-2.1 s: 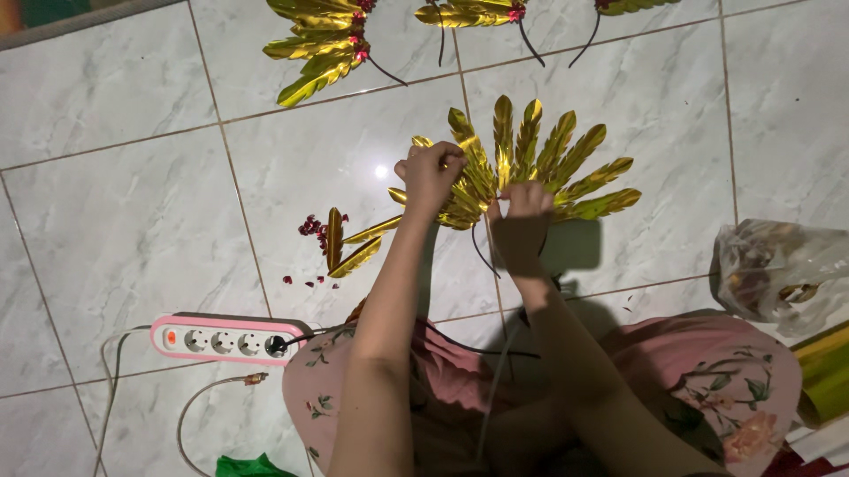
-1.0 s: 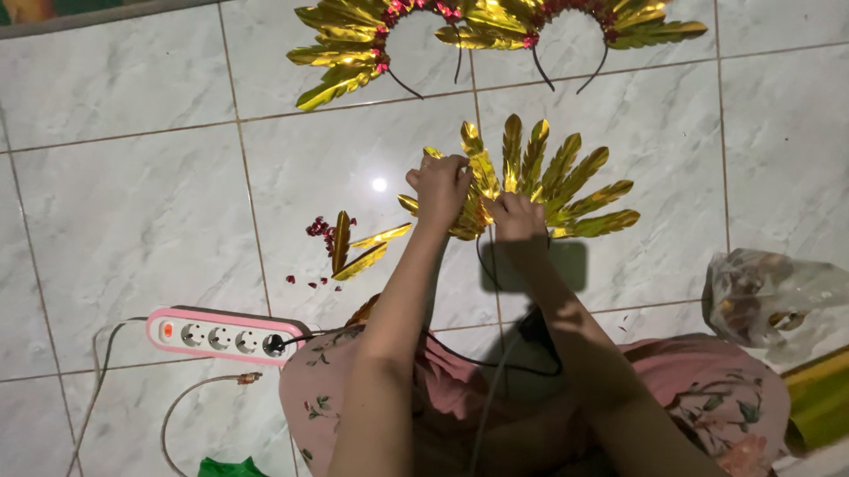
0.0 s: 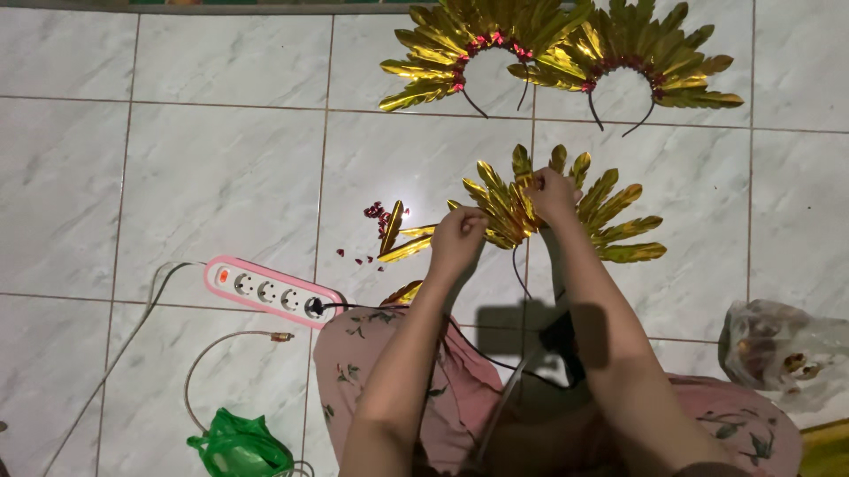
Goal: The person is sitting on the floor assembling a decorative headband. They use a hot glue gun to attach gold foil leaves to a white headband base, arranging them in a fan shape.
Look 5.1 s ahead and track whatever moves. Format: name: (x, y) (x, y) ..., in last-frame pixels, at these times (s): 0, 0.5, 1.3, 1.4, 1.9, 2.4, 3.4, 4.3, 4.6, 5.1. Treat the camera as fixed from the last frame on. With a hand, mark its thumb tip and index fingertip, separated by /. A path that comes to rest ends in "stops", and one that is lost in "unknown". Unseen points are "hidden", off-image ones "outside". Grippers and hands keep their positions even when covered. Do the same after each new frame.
gold leaf fan headband without red trim: (547, 219) (572, 159) stops
black hot glue gun: (561, 339) hidden hidden hidden hidden hidden (589, 334) (654, 348) (670, 358) (691, 366)
gold foil leaf: (405, 249) (405, 249) hidden hidden hidden hidden (426, 219) (485, 209) (574, 278) (585, 298)
left hand: (484, 224)/(480, 217) (387, 315)/(384, 306) (498, 185)/(482, 174) (483, 181)/(468, 165) (449, 162)/(444, 151) (430, 164)/(425, 155) (395, 221)/(395, 216) (478, 228)/(478, 225) (555, 287)/(552, 278) (579, 330)/(587, 312)
right hand: (525, 190)/(536, 181) (581, 196)/(591, 175) (484, 227)/(486, 226) (474, 225)/(474, 224) (491, 221)/(489, 223) (501, 228)/(499, 228) (570, 327)/(594, 296) (595, 288)/(595, 285) (581, 281)/(600, 274) (607, 289)/(629, 285)

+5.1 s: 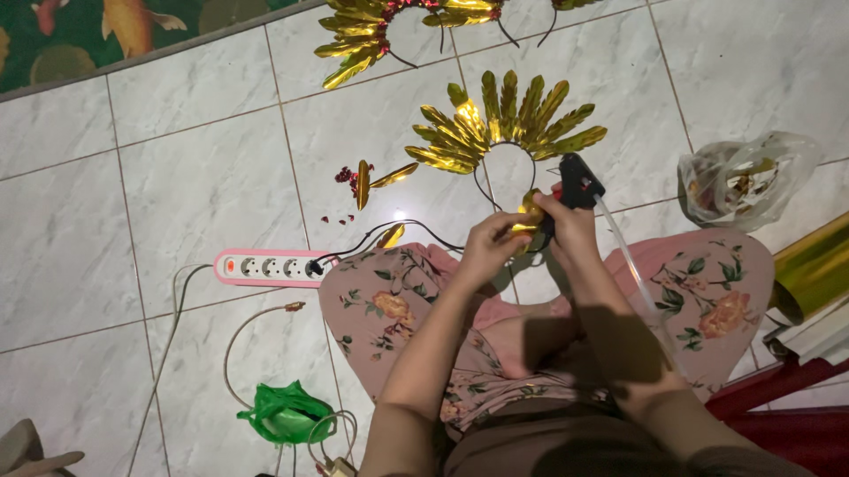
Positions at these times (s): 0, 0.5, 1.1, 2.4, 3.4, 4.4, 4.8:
black hot glue gun: (576, 186) (587, 184) (552, 201) (507, 201) (532, 182) (535, 178) (541, 177)
gold foil leaf: (527, 215) (542, 203) (482, 187) (479, 184) (484, 185) stops
left hand: (527, 239)/(528, 221) (532, 253)/(540, 208) (463, 205)/(470, 179) (476, 204)/(483, 171) (476, 206)/(483, 173) (461, 187)/(477, 169) (461, 188)/(479, 170)
right hand: (540, 198)/(557, 189) (553, 194)/(567, 187) (542, 215)/(536, 213) (510, 210)/(510, 230) (534, 188)/(532, 210) (535, 185)/(537, 209) (538, 181)/(538, 206)

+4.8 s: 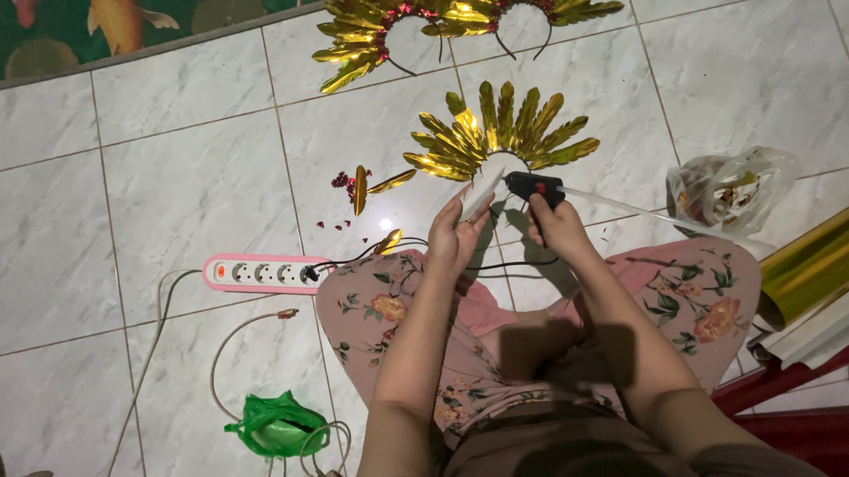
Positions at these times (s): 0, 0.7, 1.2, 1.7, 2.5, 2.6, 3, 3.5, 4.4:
gold leaf fan headband without red trim: (501, 142) (501, 142) (501, 142) (501, 142) (488, 160) (487, 160) (485, 167) stops
black hot glue gun: (536, 189) (528, 234) (521, 237) stops
gold foil leaf: (482, 192) (472, 194) (495, 200) (510, 149) (478, 162) stops
left hand: (457, 200)/(474, 183) (450, 208)/(462, 191) (495, 237)/(497, 204) (483, 196)/(476, 171) (476, 190)/(469, 177) (476, 190)/(473, 178) (473, 204)/(481, 189) (485, 188)/(478, 189) (485, 186)/(479, 186)
right hand: (532, 195)/(531, 218) (523, 261)/(544, 232) (513, 179)/(509, 181) (516, 123)/(516, 123) (476, 143)/(478, 144) (474, 144)/(476, 144) (473, 147)/(475, 146) (471, 150)/(473, 150) (489, 160)/(488, 153)

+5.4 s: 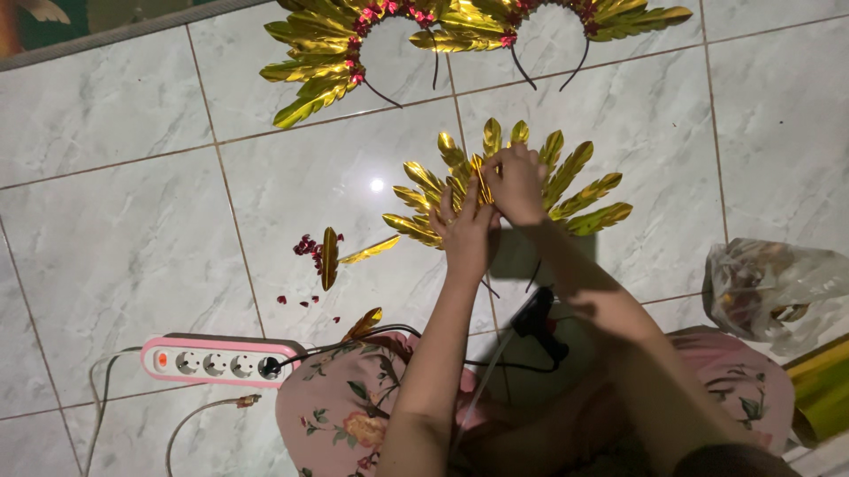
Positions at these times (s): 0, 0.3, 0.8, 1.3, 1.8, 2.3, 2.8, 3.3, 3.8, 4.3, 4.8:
gold leaf fan headband without red trim: (504, 196) (504, 196) (504, 197) (501, 200) (502, 203) (503, 202) (503, 199) (500, 187) (515, 173) (520, 167) (521, 168)
gold foil leaf: (483, 182) (482, 181) (482, 182) (481, 185) (479, 188) (480, 187) (483, 184) (499, 173) stops
left hand: (497, 217)/(491, 214) (495, 218)/(490, 214) (494, 219)/(490, 212) (495, 221)/(474, 181) (497, 219)/(478, 182) (496, 219)/(475, 180) (496, 218)/(474, 180) (492, 208)/(476, 178) (465, 225)/(449, 213) (484, 211)/(453, 207) (478, 217)/(479, 209)
right hand: (484, 170)/(489, 166) (490, 169)/(493, 164) (492, 169)/(494, 160) (488, 171)/(490, 164) (488, 173)/(491, 168) (476, 173)/(476, 152) (490, 161)/(499, 139) (505, 155)/(517, 141) (541, 203)/(546, 194) (516, 200)/(513, 183) (522, 203)/(516, 188)

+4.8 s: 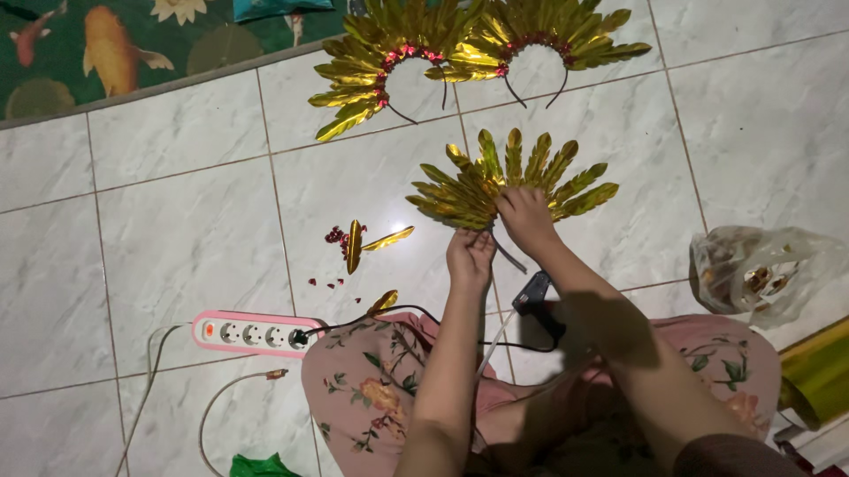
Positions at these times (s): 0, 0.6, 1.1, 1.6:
gold leaf fan headband without red trim: (504, 191) (504, 189) (505, 187) (530, 172)
left hand: (470, 233)/(471, 226) (460, 226)/(471, 218) (447, 218)/(466, 202) (451, 198)/(474, 187)
right hand: (504, 212)/(498, 199) (503, 206)/(498, 195) (504, 205)/(499, 194) (530, 182)/(529, 171)

